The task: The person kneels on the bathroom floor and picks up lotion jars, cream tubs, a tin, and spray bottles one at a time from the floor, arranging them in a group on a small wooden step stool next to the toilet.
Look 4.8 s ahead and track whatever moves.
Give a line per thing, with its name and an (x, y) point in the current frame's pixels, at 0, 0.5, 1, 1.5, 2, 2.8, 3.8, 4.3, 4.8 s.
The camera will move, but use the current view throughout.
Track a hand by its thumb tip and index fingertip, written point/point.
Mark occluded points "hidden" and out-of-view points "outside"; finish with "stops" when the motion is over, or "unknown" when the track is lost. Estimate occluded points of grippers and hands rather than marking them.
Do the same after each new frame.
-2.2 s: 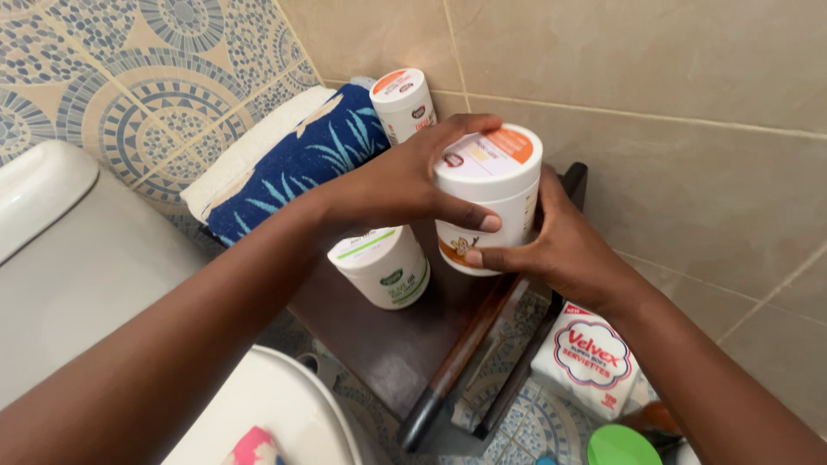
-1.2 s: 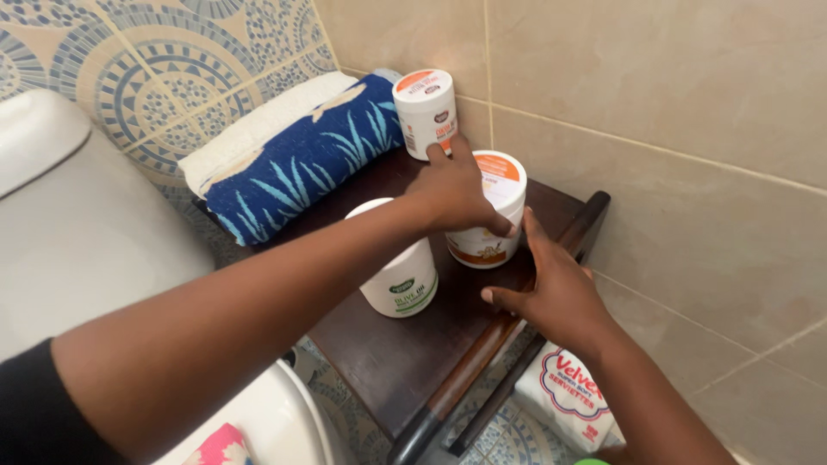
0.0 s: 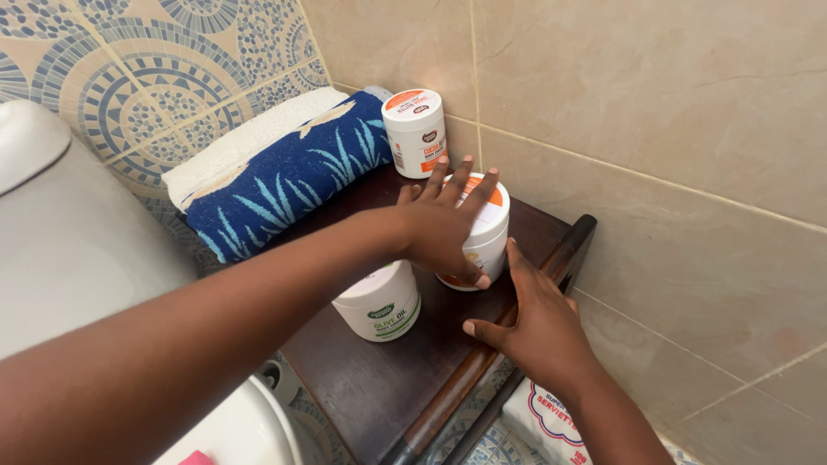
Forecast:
white vanilla body cream jar with orange label: (477, 234) (492, 235) (516, 232) (505, 190) (524, 177) (507, 162) (503, 171) stops
left hand: (485, 294)/(496, 170) (482, 293)/(491, 170) (454, 251)/(475, 167) (479, 187)/(444, 139) (452, 171)/(464, 124) (448, 166)/(449, 111) (465, 81)/(399, 86) (473, 90)/(401, 65) (404, 229)/(361, 160)
right hand: (466, 330)/(516, 236) (463, 334)/(511, 238) (459, 333)/(512, 241) (455, 333)/(489, 257) (451, 329)/(486, 259) (453, 327)/(477, 272) (453, 322)/(474, 269) stops

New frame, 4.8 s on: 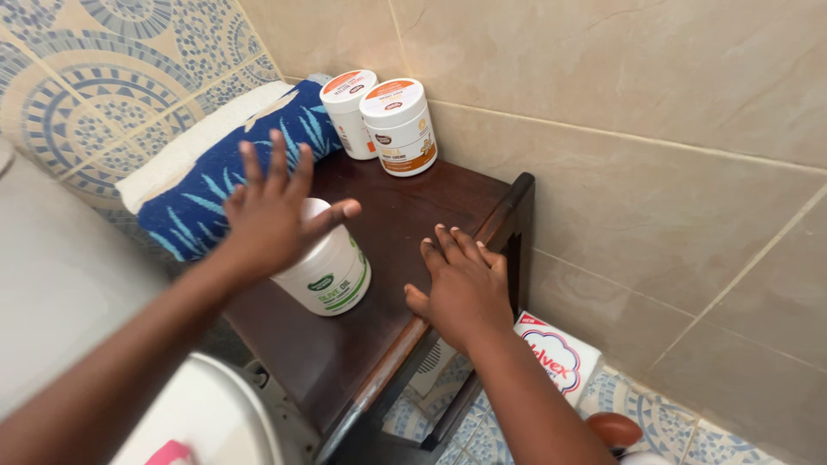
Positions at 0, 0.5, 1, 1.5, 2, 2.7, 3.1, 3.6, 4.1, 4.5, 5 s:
white olive oil body cream jar: (324, 262) (325, 258) (319, 250) (349, 272) (364, 285) (412, 214) (434, 171) (448, 160) (454, 149) (458, 145) (448, 165)
left hand: (352, 208)/(306, 147) (343, 256)/(318, 212) (316, 225)/(257, 179) (300, 227)/(313, 227) (324, 233)/(328, 237) (428, 224)/(403, 155) (455, 171)/(418, 124) (468, 171)/(435, 112) (445, 168)/(456, 106) (443, 163)/(463, 105) (441, 184)/(445, 130)
right hand: (410, 292)/(426, 238) (414, 287)/(430, 241) (403, 271)/(434, 226) (465, 255)/(442, 250) (454, 285)/(434, 289) (471, 226)/(436, 214) (500, 168)/(467, 176) (521, 180)/(490, 209) (500, 188)/(483, 198) (472, 197)/(466, 201) (471, 200)/(446, 207)

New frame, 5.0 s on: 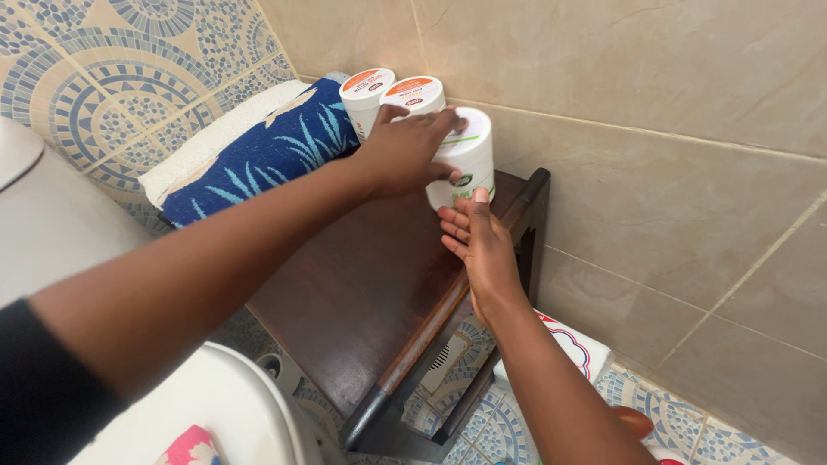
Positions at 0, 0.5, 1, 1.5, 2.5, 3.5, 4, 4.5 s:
white olive oil body cream jar: (461, 160) (357, 181) (336, 150) (340, 145) stops
Cetaphil tub with green lid: (574, 450) (574, 450) (574, 450) (574, 450) (574, 450) (554, 447) outside outside
left hand: (454, 179)/(458, 126) (346, 192)/(343, 138) (327, 155)/(321, 113) (332, 150)/(324, 107) (386, 183)/(344, 108) outside/(479, 398) outside/(539, 357) (647, 446)/(609, 364)
right hand: (484, 193)/(457, 202) (467, 204)/(443, 207) (459, 203)/(438, 209) (456, 203)/(437, 209) (505, 243)/(477, 230) outside/(578, 412) (542, 464)/(608, 399) (734, 417)/(664, 364)

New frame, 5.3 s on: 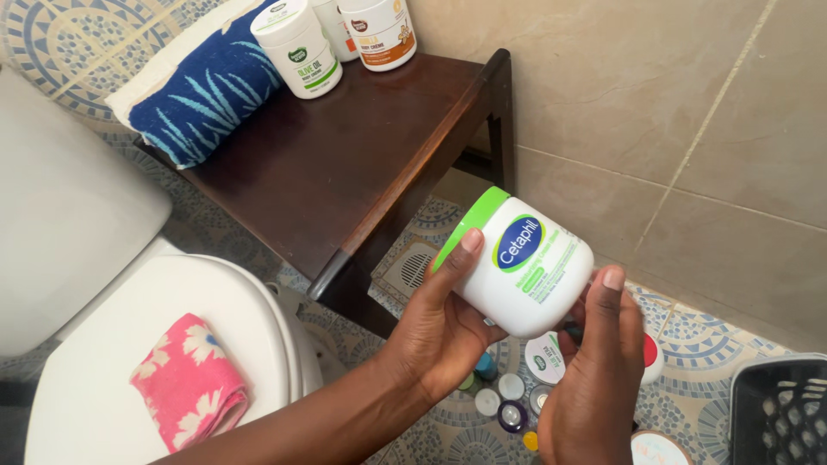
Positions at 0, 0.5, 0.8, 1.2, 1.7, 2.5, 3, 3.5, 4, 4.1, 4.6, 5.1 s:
Cetaphil tub with green lid: (519, 264) (527, 273) (528, 275) (518, 279) (505, 306) (364, 124) (320, 112) (321, 94) (326, 78) (327, 73) (335, 71) (335, 66)
left hand: (468, 236)/(502, 234) (480, 240)/(516, 239) (480, 243)/(508, 243) (474, 253)/(472, 249) (488, 282)/(455, 262) (314, 138)/(310, 108) (308, 118)/(304, 100) (332, 110)/(284, 82) (340, 91)/(289, 84) (341, 85)/(291, 87) (378, 95)/(296, 96) (377, 91)/(306, 95)
right hand: (624, 286)/(584, 280) (617, 293)/(608, 292) (614, 298)/(594, 301) (599, 298)/(576, 295) (595, 295)/(548, 274) (402, 134)/(378, 127) (382, 114)/(365, 142) (322, 194)/(356, 182) (338, 232)/(354, 204) stops

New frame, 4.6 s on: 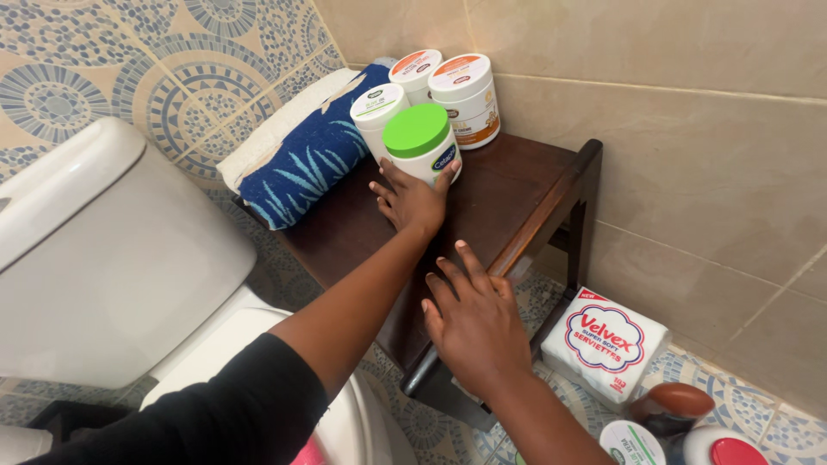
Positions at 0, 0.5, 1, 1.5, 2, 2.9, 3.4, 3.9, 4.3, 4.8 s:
white aloe vera body cream jar: (632, 446) (632, 446) (632, 446) (632, 446) (632, 446) (632, 446) (632, 446) (632, 446) outside (634, 437)
left hand: (458, 164)/(379, 161) (456, 160)/(387, 160) (454, 155)/(380, 153) (457, 103)/(386, 64) (449, 130)/(409, 102) (478, 157)/(426, 110) (596, 375)/(665, 437) (563, 409)/(588, 460) (499, 401)/(517, 449) (499, 376)/(521, 415)
right hand: (427, 304)/(434, 278) (424, 306)/(434, 280) (422, 305)/(433, 277) (423, 304)/(433, 276) (423, 304)/(432, 276) (466, 283)/(474, 258) outside/(684, 422) (585, 435)/(638, 458) (582, 413)/(646, 427) (578, 420)/(647, 412)

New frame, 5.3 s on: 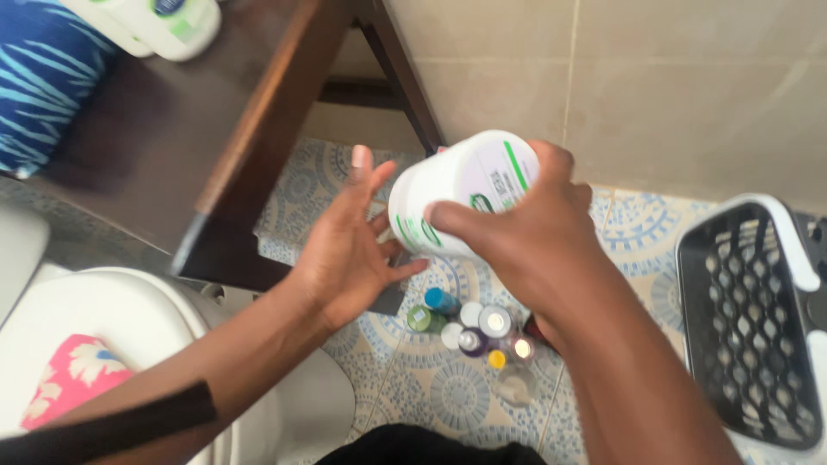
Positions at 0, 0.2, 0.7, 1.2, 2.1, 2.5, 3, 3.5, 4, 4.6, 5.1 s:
white aloe vera body cream jar: (463, 194) (440, 195) (247, 186) (235, 220) (211, 192) (129, 31) outside outside outside outside outside
left hand: (352, 160)/(397, 170) (345, 165)/(408, 158) (335, 161)/(415, 174) (330, 176)/(431, 192) (274, 133)/(406, 171) (260, 82)/(299, 71) outside (252, 18)/outside (309, 112)/(275, 80) (305, 115)/(272, 84) (301, 115)/(269, 82)
right hand: (431, 220)/(522, 154) (432, 236)/(514, 167) (387, 261)/(513, 137) (389, 323)/(425, 180) (336, 285)/(449, 113) (286, 163)/outside (267, 92)/outside (257, 75)/outside (285, 50)/outside (299, 20)/outside (292, 12)/outside

